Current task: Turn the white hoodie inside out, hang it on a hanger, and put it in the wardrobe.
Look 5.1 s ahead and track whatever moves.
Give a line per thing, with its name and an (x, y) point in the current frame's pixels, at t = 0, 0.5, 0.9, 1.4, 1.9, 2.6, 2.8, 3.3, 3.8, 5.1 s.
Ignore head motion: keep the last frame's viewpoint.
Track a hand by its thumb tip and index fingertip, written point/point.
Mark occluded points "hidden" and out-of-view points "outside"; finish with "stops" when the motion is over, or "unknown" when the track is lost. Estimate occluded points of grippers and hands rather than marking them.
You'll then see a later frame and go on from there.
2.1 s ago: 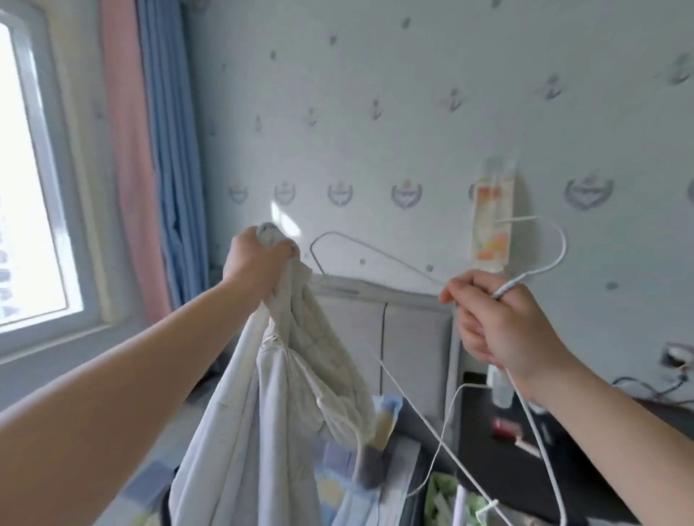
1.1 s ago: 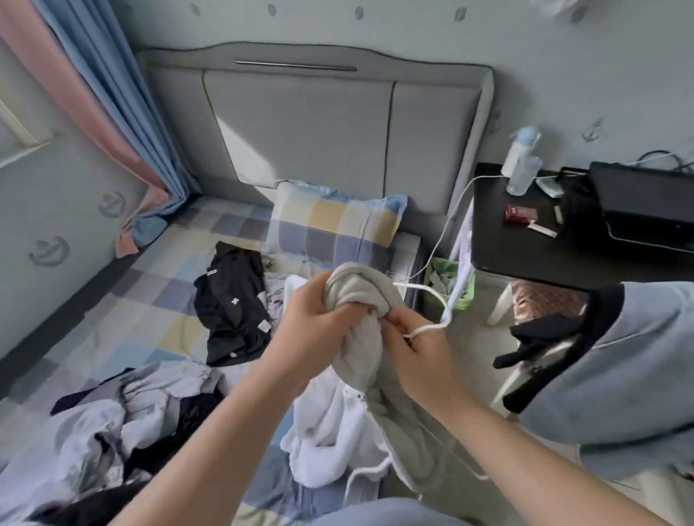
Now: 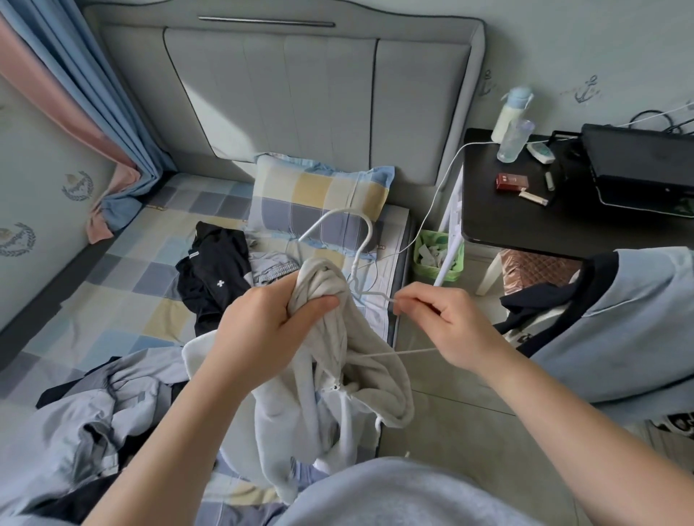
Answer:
white hoodie: (314, 380) (307, 371) (308, 366) (304, 382) (315, 380) (333, 402) (333, 400) (374, 396) (368, 372) (368, 382)
white wire hanger: (352, 309) (290, 273) (283, 266) (282, 275) (269, 301) (338, 309) (347, 311) (382, 303) (392, 300) (396, 272)
left hand: (333, 298)/(306, 315) (292, 274)/(272, 306) (288, 265)/(262, 303) (284, 273)/(253, 316) (264, 295)/(248, 326) (333, 310)/(292, 344) (331, 303)/(302, 337) (346, 321)/(318, 321) (252, 243)/(271, 214) (291, 303)/(263, 316)
right hand: (399, 300)/(389, 311) (382, 338)/(379, 319) (378, 373)/(374, 372) (382, 411)/(358, 411) (422, 355)/(416, 354) (386, 311)/(352, 315) (381, 329)/(360, 320) (352, 303)/(382, 330) (377, 291)/(401, 317) (383, 247)/(419, 279)

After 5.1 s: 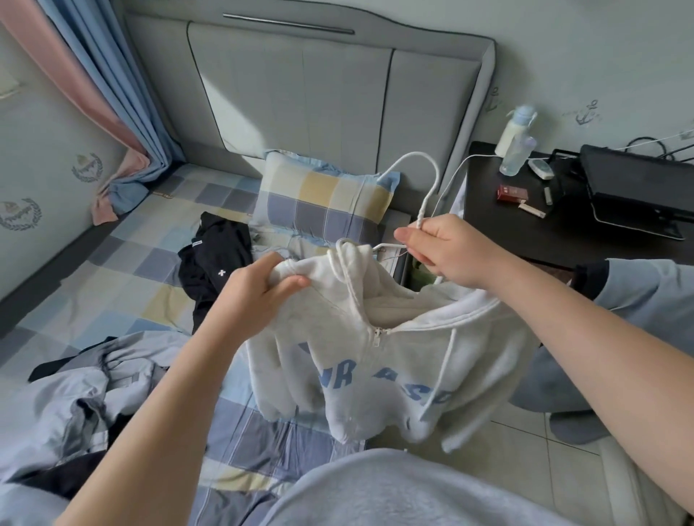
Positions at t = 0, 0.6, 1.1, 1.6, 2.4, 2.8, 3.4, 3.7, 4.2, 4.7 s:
white hoodie: (374, 352) (343, 351) (361, 358) (343, 338) (350, 338) (349, 335) (422, 339) (548, 383) outside outside
white wire hanger: (407, 252) (400, 260) (375, 266) (351, 253) (338, 254) (328, 251) (444, 263) (595, 302) outside outside
left hand: (306, 277)/(278, 288) (282, 238)/(268, 259) (327, 275)/(311, 289) (301, 261)/(280, 288) (298, 259)/(282, 289) (283, 256)/(260, 284) (398, 255)/(362, 278) (539, 285)/(501, 298) outside outside
right hand: (396, 229)/(428, 258) (395, 248)/(425, 280) (368, 250)/(384, 282) (425, 281)/(445, 261) (435, 260)/(428, 237) (494, 263)/(481, 261) (566, 305)/(546, 289) outside outside outside

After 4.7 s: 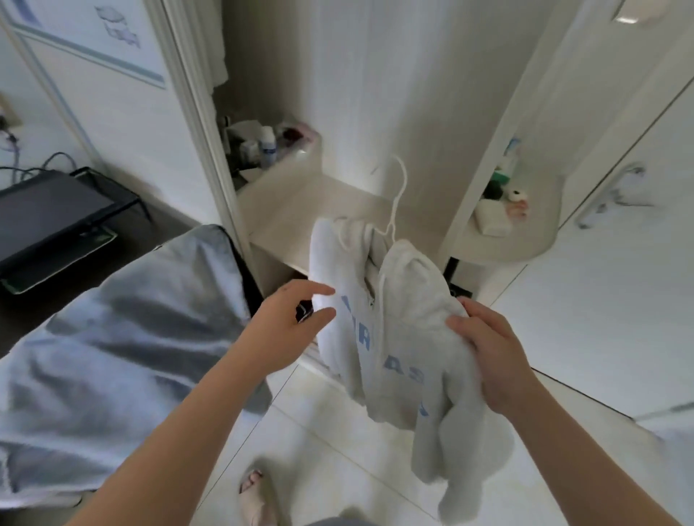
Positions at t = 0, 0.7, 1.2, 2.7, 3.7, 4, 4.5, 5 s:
white hoodie: (396, 347) (333, 211) (330, 66) outside outside outside outside outside
white wire hanger: (388, 239) outside outside outside outside outside outside outside
left hand: (332, 309)/(336, 291) (263, 139)/(281, 128) outside outside outside outside outside outside
right hand: (444, 320)/(436, 322) (298, 39)/(303, 42) outside outside outside outside outside outside

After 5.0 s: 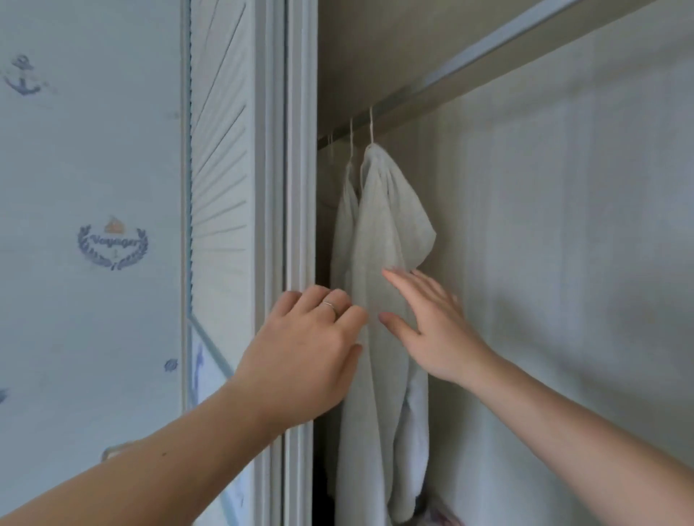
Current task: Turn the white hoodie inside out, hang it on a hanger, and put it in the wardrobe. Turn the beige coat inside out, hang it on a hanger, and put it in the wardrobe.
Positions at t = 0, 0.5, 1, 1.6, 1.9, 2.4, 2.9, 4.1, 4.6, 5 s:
left hand: (354, 343)/(352, 325) outside unknown
right hand: (381, 311)/(383, 267) outside unknown

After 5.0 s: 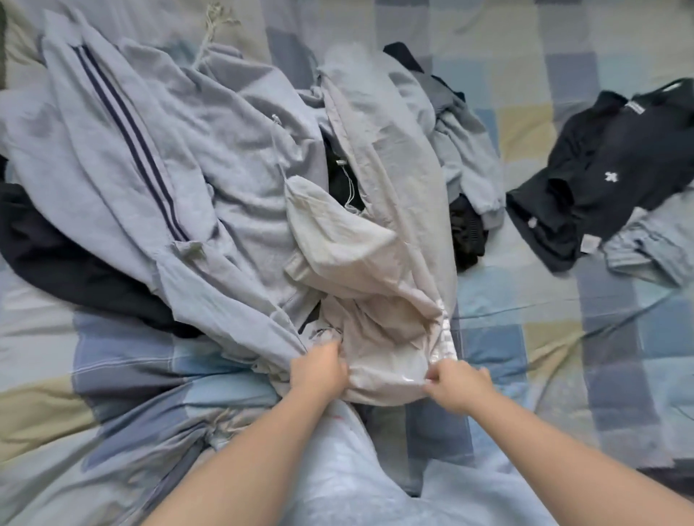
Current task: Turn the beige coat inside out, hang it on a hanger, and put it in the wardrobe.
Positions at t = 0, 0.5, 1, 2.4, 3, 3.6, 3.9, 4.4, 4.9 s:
beige coat: (374, 266) (361, 251) (390, 285) outside outside outside outside hidden outside
left hand: (342, 358)/(340, 346) (340, 315)/(321, 296) (346, 325)/(345, 326) outside unknown
right hand: (425, 381)/(425, 378) (340, 270)/(342, 259) (474, 322)/(469, 329) outside unknown

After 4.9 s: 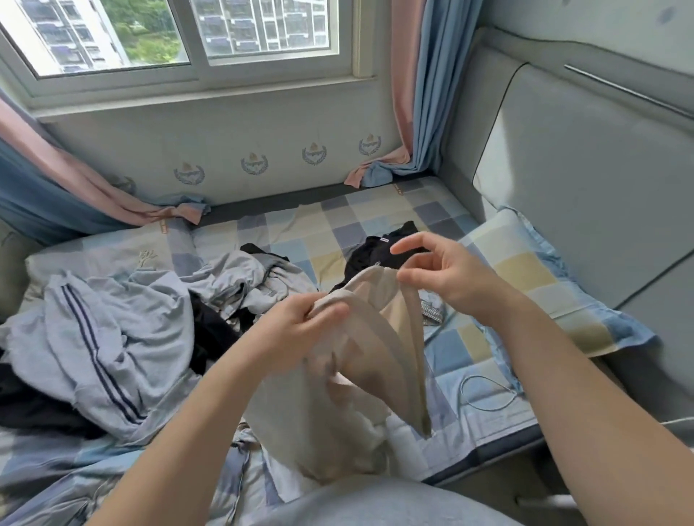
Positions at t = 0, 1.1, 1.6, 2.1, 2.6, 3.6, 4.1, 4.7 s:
beige coat: (342, 380) (310, 364) (358, 365) (328, 363) (352, 363) (360, 379) (388, 360) (299, 368)
left hand: (348, 308)/(330, 327) (238, 258)/(258, 277) (277, 287)/(278, 291) (283, 250)/(294, 251) (369, 338)/(368, 314) (339, 338)/(317, 311) (308, 317)/(312, 336) (262, 269)/(275, 265)
right hand: (398, 277)/(391, 256) (382, 353)/(384, 361) (428, 273)/(427, 276) (354, 342)/(353, 349) (353, 265)/(341, 256) (374, 303)/(391, 325) (414, 254)/(410, 282) (334, 343)/(337, 318)

